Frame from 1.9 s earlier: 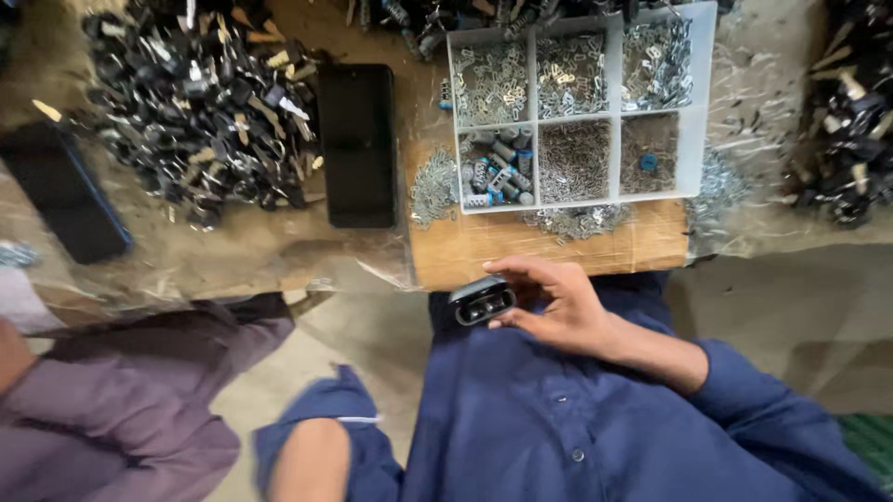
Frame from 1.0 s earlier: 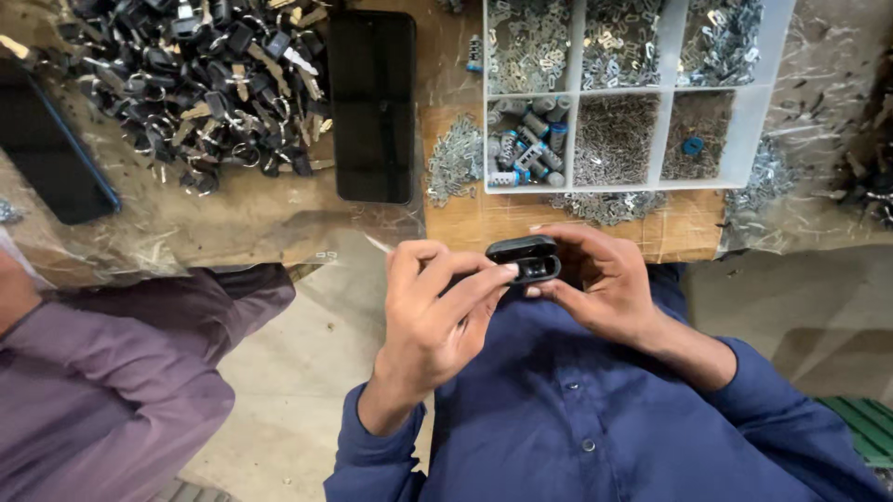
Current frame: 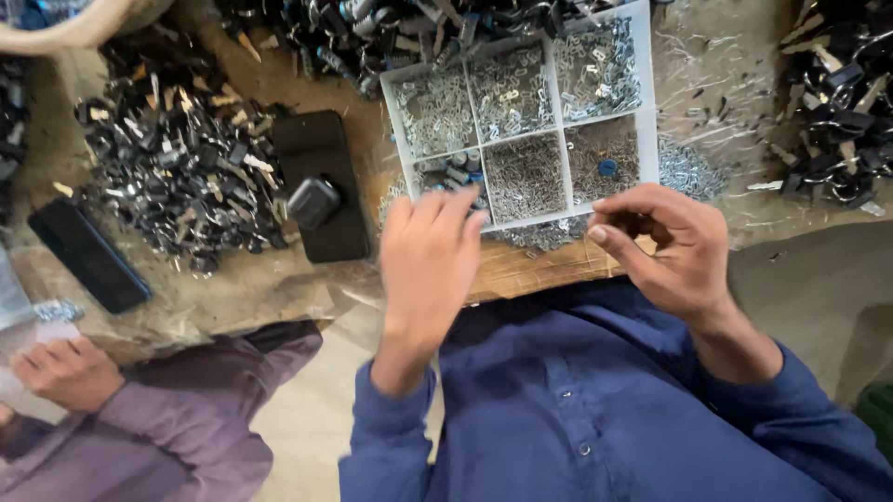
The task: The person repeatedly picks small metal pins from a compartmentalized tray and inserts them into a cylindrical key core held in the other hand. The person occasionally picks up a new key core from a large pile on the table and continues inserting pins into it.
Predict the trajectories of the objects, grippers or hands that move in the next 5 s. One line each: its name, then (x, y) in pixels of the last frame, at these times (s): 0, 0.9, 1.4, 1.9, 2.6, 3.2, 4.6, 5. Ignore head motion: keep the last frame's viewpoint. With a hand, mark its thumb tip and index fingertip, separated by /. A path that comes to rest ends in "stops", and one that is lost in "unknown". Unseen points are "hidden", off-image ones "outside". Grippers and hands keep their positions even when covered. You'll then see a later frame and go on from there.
gray key core with blue cap: hidden (571, 157) (571, 171) (561, 184) (562, 183) (565, 184) (551, 201) (569, 172)
left hand: (469, 211)/(465, 197) (532, 176)/(522, 170) (529, 183)/(524, 173) (555, 179)/(548, 173) (538, 185)/(528, 183) (525, 184)/(520, 169) (545, 210)/(527, 199) (542, 167)/(531, 164)
right hand: (598, 227)/(600, 208) (597, 159)/(589, 127) (581, 171)/(581, 149) (565, 200)/(572, 167) (562, 201)/(569, 165) (565, 201)/(573, 166) (560, 211)/(562, 190) (570, 193)/(578, 149)

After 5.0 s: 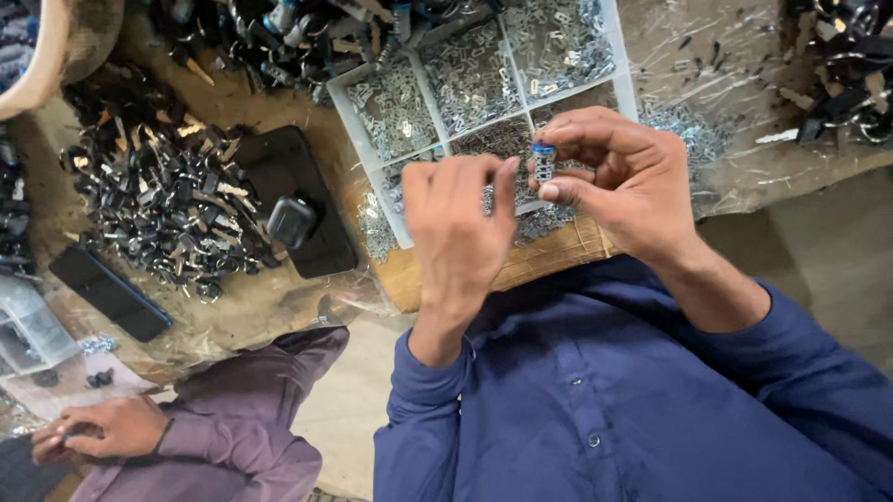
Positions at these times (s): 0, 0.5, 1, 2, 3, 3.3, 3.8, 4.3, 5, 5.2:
gray key core with blue cap: (543, 163) (537, 168) (534, 165) (533, 157) (540, 164) (534, 169) (525, 155) (533, 151) (528, 163) (528, 163)
left hand: (512, 163)/(499, 162) (510, 186)/(499, 182) (512, 169)/(501, 160) (506, 174)/(497, 166) (511, 165)/(504, 164) (520, 175)/(511, 167) (513, 178)/(505, 166) (508, 185)/(502, 171) (509, 178)/(489, 179) (510, 181)/(490, 182)
right hand: (548, 185)/(549, 138) (546, 187)/(546, 146) (543, 180)/(543, 144) (543, 177)/(544, 142) (548, 180)/(549, 139) (545, 181)/(543, 145) (538, 174)/(532, 141) (555, 170)/(541, 129) (537, 177)/(538, 151) (537, 181)/(538, 154)

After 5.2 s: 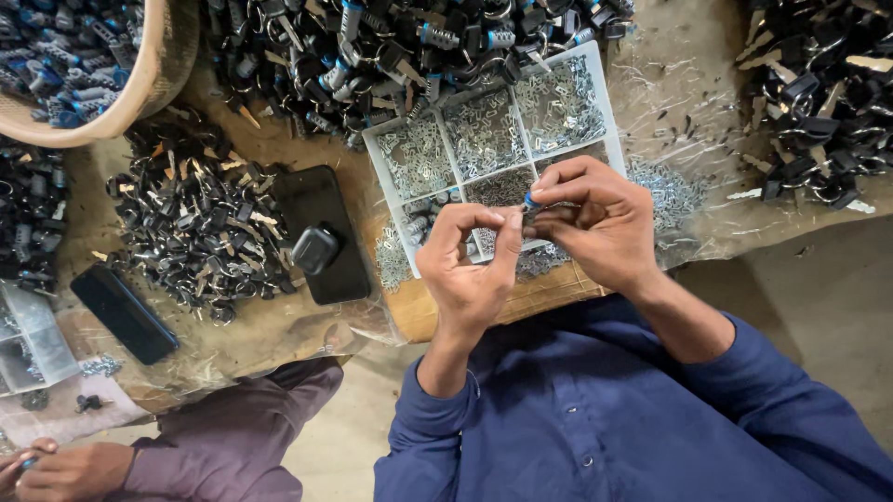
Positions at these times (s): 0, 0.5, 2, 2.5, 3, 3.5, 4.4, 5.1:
gray key core with blue cap: (529, 206) (527, 206) (539, 171) (506, 99) (505, 92) (524, 137) (533, 129) (521, 156)
left hand: (514, 219)/(497, 219) (518, 222)/(503, 227) (514, 206)/(507, 200) (486, 144)/(478, 128) (487, 131)/(477, 108) unknown
right hand: (536, 222)/(537, 199) (531, 224)/(534, 204) (542, 184)/(541, 147) (505, 127)/(504, 75) (494, 117)/(496, 54) (515, 160)/(517, 106) (517, 153)/(530, 95) (515, 162)/(522, 109)

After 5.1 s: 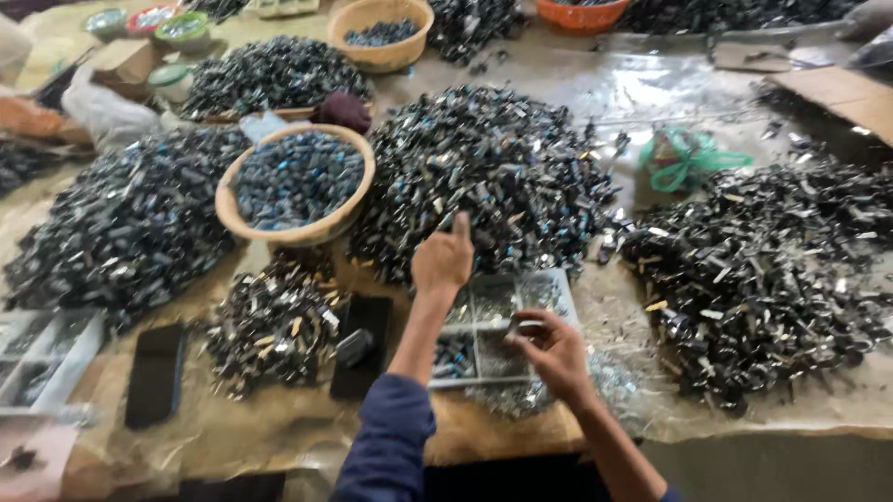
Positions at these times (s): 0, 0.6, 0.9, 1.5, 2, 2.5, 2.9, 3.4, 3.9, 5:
gray key core with blue cap: (512, 330) (537, 327) (525, 338) (521, 335) (525, 338) (526, 339) (531, 334) (521, 335) (517, 346) (540, 357)
left hand: (464, 214)/(460, 255) (523, 354)/(516, 349) (512, 352)/(513, 344) (510, 343)/(510, 338) (509, 346)/(507, 330) (511, 344)/(510, 338) (497, 328)/(494, 317) (496, 344)/(493, 337) (504, 341)/(499, 331) (496, 338)/(497, 324)
right hand: (509, 332)/(514, 308) (535, 340)/(537, 314) (530, 350)/(530, 322) (527, 351)/(527, 323) (529, 351)/(529, 325) (530, 352)/(531, 325) (532, 346)/(534, 320) (523, 353)/(527, 326) (519, 363)/(521, 341) (542, 371)/(542, 344)

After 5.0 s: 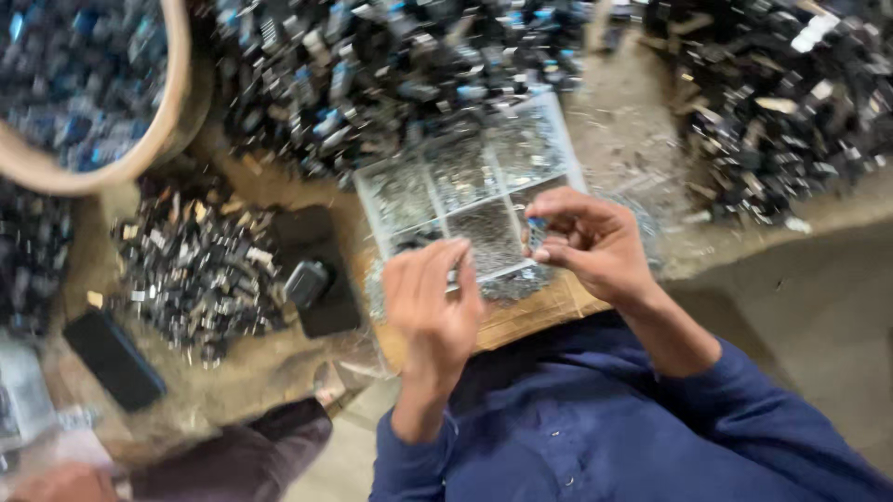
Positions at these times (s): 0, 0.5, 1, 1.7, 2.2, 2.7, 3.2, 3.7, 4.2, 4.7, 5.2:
gray key core with blue cap: (536, 233) (665, 334) (664, 321) (708, 274) (619, 378) (557, 385) (547, 380) (569, 374) (567, 370) (559, 372) (552, 319)
pair of black-headed keys on a ring: hidden hidden (603, 189) (658, 283) stops
left hand: (472, 250)/(468, 236) outside (588, 250)/(661, 190) (629, 314)/(641, 294) (506, 379)/(512, 355) (493, 381)/(500, 375) (526, 389)/(538, 373) (522, 363)/(515, 337) (509, 368)/(510, 364) (551, 390)/(564, 372) (486, 308)/(491, 287)
right hand: (540, 251)/(539, 213) (659, 347)/(677, 314) (663, 339)/(674, 304) (698, 290)/(722, 264) (617, 394)/(622, 362) (560, 399)/(555, 370) (552, 397)/(544, 365) (571, 389)/(565, 355) (569, 386)/(564, 353) (568, 389)/(557, 359) (552, 331)/(549, 295)

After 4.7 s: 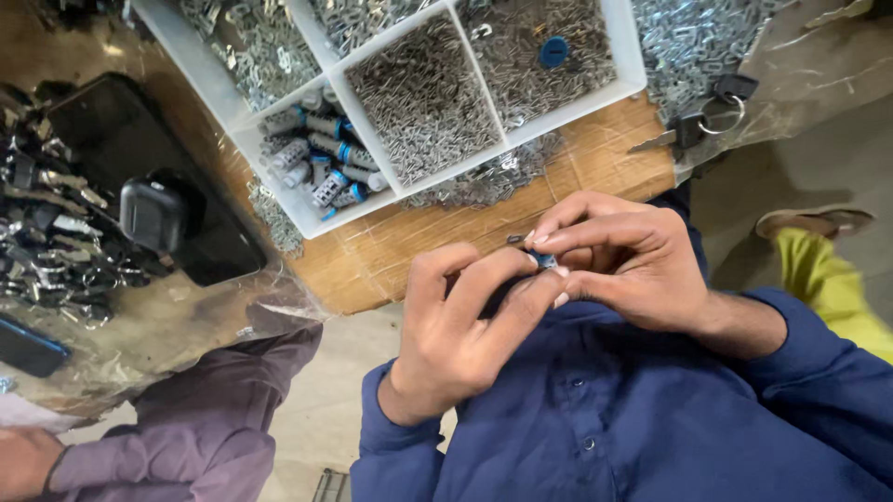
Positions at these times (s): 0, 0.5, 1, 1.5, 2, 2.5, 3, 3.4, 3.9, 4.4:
gray key core with blue cap: (546, 262) (521, 202) (442, 58) (439, 74) (439, 99) (434, 94) (429, 116) (572, 183) (569, 261) (566, 253)
left hand: (530, 297)/(545, 277) (409, 195)/(403, 161) (410, 99)/(396, 96) (406, 116)/(388, 106) (417, 102)/(401, 98) (400, 117)/(365, 88) (427, 128)/(396, 120) (484, 268)/(478, 252) (478, 283)/(468, 288) (563, 251)/(560, 244)
right hand: (560, 283)/(543, 247) (524, 220)/(512, 161) (445, 90)/(434, 11) (445, 100)/(437, 30) (434, 121)/(447, 62) (436, 118)/(445, 57) (440, 130)/(428, 92) (578, 214)/(576, 152) (580, 281)/(574, 238) (575, 273)/(569, 234)

